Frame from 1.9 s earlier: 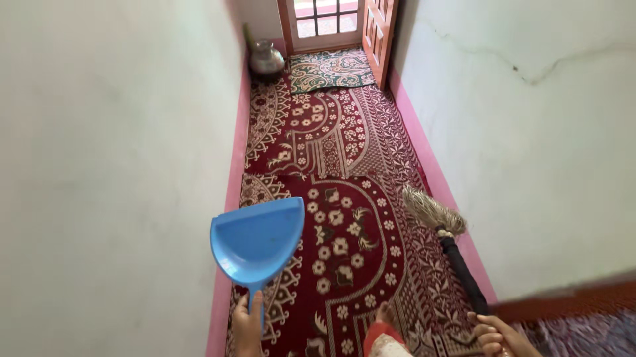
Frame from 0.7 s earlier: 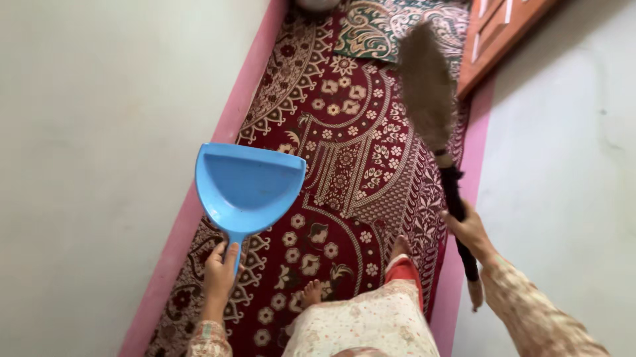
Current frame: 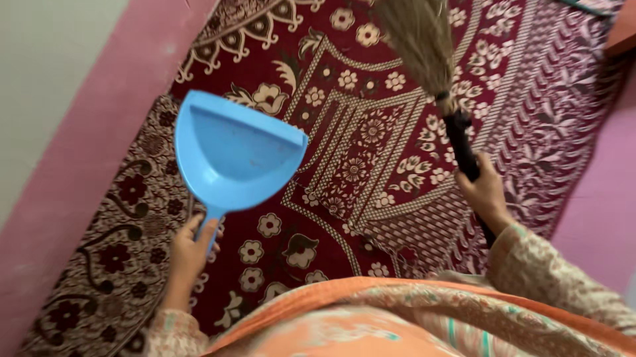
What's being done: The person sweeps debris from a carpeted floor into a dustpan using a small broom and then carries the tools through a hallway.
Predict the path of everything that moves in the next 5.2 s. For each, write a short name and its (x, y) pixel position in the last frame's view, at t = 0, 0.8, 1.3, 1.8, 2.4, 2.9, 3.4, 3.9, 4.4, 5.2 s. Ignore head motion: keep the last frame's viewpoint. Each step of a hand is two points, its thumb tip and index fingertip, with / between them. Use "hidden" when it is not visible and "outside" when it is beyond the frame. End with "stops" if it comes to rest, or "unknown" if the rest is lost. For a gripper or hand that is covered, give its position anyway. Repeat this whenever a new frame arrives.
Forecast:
blue plastic dustpan: (235, 161) (280, 172) (284, 170) (285, 166) (268, 177) (266, 165) (256, 179) (277, 167) (265, 175) (280, 174)
small straw broom with black handle: (449, 109) (418, 53) (368, 170) (470, 143) (366, 196) (418, 66) (337, 180) (494, 159) (359, 199) (360, 176)
left hand: (215, 220)/(217, 218) (248, 211)/(249, 207) (267, 193)/(264, 187) (251, 208)/(245, 189) (250, 210)/(243, 191) (235, 215)/(228, 199) (240, 213)/(233, 197) (241, 215)/(235, 197) (246, 209)/(239, 191) (252, 215)/(246, 202)
right hand: (458, 171)/(468, 154) (427, 95)/(432, 63) (405, 199)/(395, 171) (466, 191)/(478, 162) (400, 226)/(393, 199) (425, 111)/(431, 81) (370, 207)/(359, 180) (482, 202)/(504, 177) (396, 224)/(388, 197) (389, 209)/(387, 182)

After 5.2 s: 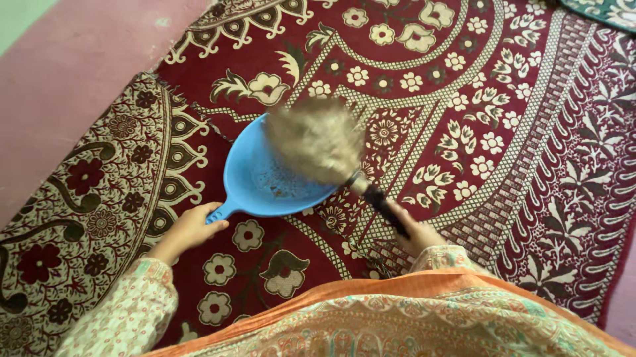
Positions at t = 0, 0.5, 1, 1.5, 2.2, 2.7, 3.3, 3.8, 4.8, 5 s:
blue plastic dustpan: (268, 178) (249, 167) (241, 178) (235, 159) (117, 44) (145, 50) (178, 59) (180, 59) (190, 71) (187, 72)
small straw broom with black handle: (365, 189) (406, 106) (344, 124) (369, 151) (238, 239) (441, 107) (357, 186) (441, 109) (460, 107) (380, 191)
left hand: (226, 224)/(222, 209) (208, 225)/(200, 206) (200, 243)/(187, 225) (199, 221)/(187, 203) (138, 146)/(129, 135) (158, 145)/(151, 138) (180, 147)/(174, 140) (181, 151)/(175, 143) (183, 162)/(177, 152) (181, 161)/(176, 153)
right hand: (399, 233)/(398, 198) (436, 155)/(436, 154) (382, 164)/(381, 142) (404, 204)/(402, 199) (291, 257)/(271, 232) (440, 151)/(451, 129) (399, 217)/(385, 195) (456, 161)/(457, 136) (477, 152)/(476, 131) (433, 223)/(417, 203)

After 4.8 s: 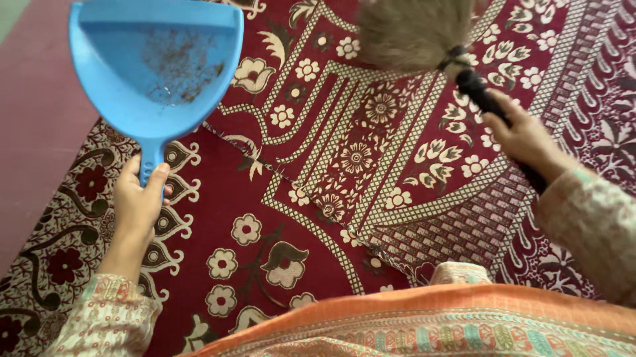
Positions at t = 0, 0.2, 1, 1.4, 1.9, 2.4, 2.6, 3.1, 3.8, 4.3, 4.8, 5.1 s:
blue plastic dustpan: (155, 71) (152, 74) (95, 67) (25, 83) (48, 91) (118, 103) (146, 114) (191, 146) stops
small straw broom with black handle: (461, 73) (377, 175) (448, 60) (259, 187) (302, 135) (366, 129) (329, 260) (445, 85) (307, 55) (366, 162) (400, 59) (529, 212)
left hand: (166, 166)/(160, 157) (164, 165)/(160, 158) (121, 171)/(116, 162) (67, 185)/(63, 174) (81, 190)/(78, 181) (130, 187)/(131, 184) (153, 182)/(153, 184) (194, 200)/(190, 198) (269, 151)/(257, 114) (296, 191)/(316, 160) (344, 141)/(346, 97) (450, 237)/(470, 201)
right hand: (482, 124)/(482, 99) (436, 206)/(418, 185) (462, 120)/(469, 101) (312, 210)/(285, 193) (333, 168)/(323, 142) (420, 170)/(415, 161) (387, 256)/(360, 245) (465, 133)/(468, 101) (585, 75)/(580, 57) outside outside outside

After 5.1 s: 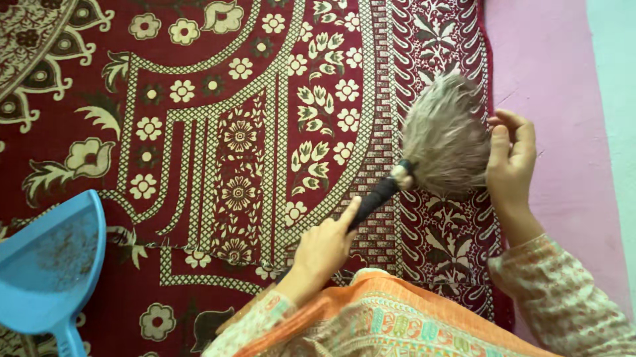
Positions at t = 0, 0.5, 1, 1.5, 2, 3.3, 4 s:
blue plastic dustpan: (50, 268) (50, 268) (50, 268) (50, 268) (50, 268) (88, 200) (96, 194)
small straw broom with black handle: (396, 179) (207, 130) (224, 14) outside (275, 67) (198, 36) (182, 85)
left hand: (350, 231)/(351, 192) (199, 198)/(175, 165) (269, 144)/(247, 102) (281, 164)/(267, 133) (127, 252)/(118, 238) (101, 266)/(85, 254) (103, 268)/(86, 262)
right hand: (500, 128)/(499, 115) (416, 131)/(414, 117) (280, 150)/(286, 104) (371, 85)/(381, 43) (342, 129)/(328, 92) (252, 84)/(261, 61) (235, 110)/(210, 81)

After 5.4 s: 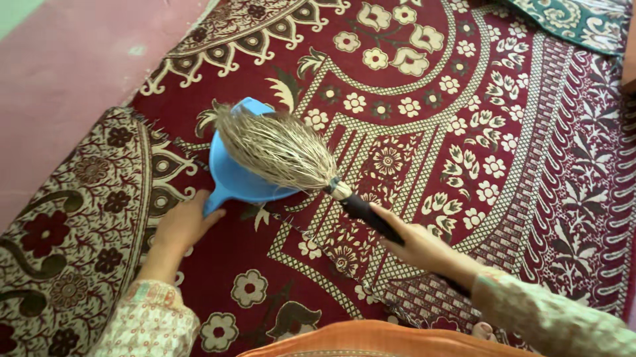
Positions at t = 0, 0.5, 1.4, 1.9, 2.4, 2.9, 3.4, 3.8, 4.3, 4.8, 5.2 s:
blue plastic dustpan: (243, 171) (258, 163) (241, 170) (234, 185) (221, 171) (215, 172) (228, 172) (280, 177) (266, 188) (257, 180) (258, 180)
small straw broom with black handle: (346, 195) (460, 106) (437, 82) (325, 181) (386, 70) (298, 129) (485, 122) (471, 168) (393, 206) (537, 87) (359, 139)
left hand: (221, 212)/(207, 197) (217, 220)/(203, 205) (201, 229)/(185, 224) (202, 236)/(187, 234) (184, 236)/(166, 238) (183, 242)/(168, 245) (190, 234)/(173, 232) (231, 235)/(217, 230) (240, 226)/(225, 219) (215, 246)/(199, 241) (219, 249)/(202, 241)
right hand: (383, 242)/(376, 199) (452, 150)/(469, 120) (446, 138)/(453, 107) (364, 218)/(356, 183) (406, 122)/(406, 87) (337, 164)/(321, 131) (508, 175)/(515, 142) (481, 223)/(495, 186) (441, 247)/(424, 203) (512, 123)/(544, 95) (397, 170)/(379, 139)

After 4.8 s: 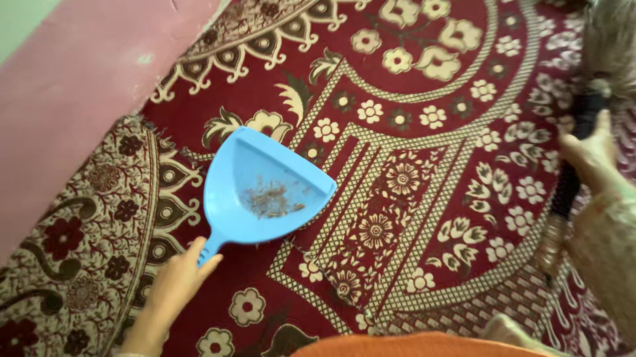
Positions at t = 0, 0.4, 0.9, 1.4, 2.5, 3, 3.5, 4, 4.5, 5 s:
blue plastic dustpan: (261, 192) (262, 194) (261, 196) (253, 211) (119, 141) (86, 137) (97, 144) (86, 142) (123, 136) (140, 127)
small straw broom with black handle: (594, 94) (372, 151) (485, 122) (373, 204) (418, 136) (322, 218) (420, 139) (237, 205) (454, 121) (332, 311)
left hand: (218, 258)/(203, 251) (221, 261)/(206, 251) (221, 261)/(205, 254) (214, 274)/(199, 261) (139, 251)/(135, 256) (117, 251)/(118, 251) (121, 249)/(117, 254) (121, 249)/(116, 250) (134, 239)/(129, 245) (148, 229)/(138, 231)
right hand: (558, 136)/(602, 104) (413, 187)/(395, 152) (500, 193)/(504, 151) (423, 251)/(407, 210) (434, 200)/(441, 195) (363, 249)/(342, 219) (435, 191)/(439, 163) (282, 222)/(264, 203) (463, 155)/(467, 131) (389, 313)/(360, 287)

